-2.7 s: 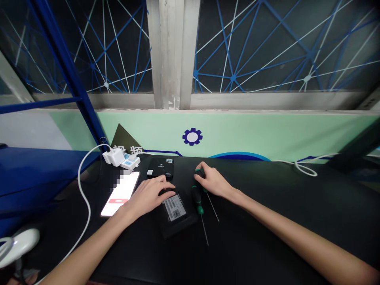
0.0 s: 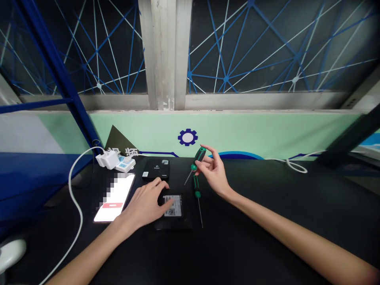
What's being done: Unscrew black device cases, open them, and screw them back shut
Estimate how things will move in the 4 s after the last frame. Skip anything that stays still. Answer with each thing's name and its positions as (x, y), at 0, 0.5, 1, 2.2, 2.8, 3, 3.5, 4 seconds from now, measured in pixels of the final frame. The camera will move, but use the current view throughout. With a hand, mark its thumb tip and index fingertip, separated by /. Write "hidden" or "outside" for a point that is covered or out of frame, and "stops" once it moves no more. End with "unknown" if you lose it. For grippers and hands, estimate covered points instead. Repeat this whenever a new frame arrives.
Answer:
green and black screwdriver: (195, 166) (192, 168) hidden (192, 168) (192, 171) stops
left hand: (172, 197)/(169, 190) (173, 194)/(170, 192) (173, 194)/(170, 192) (175, 198)/(174, 192) (177, 199)/(176, 192) (178, 199)/(177, 192) (176, 198)/(176, 190) (174, 198)/(173, 192)

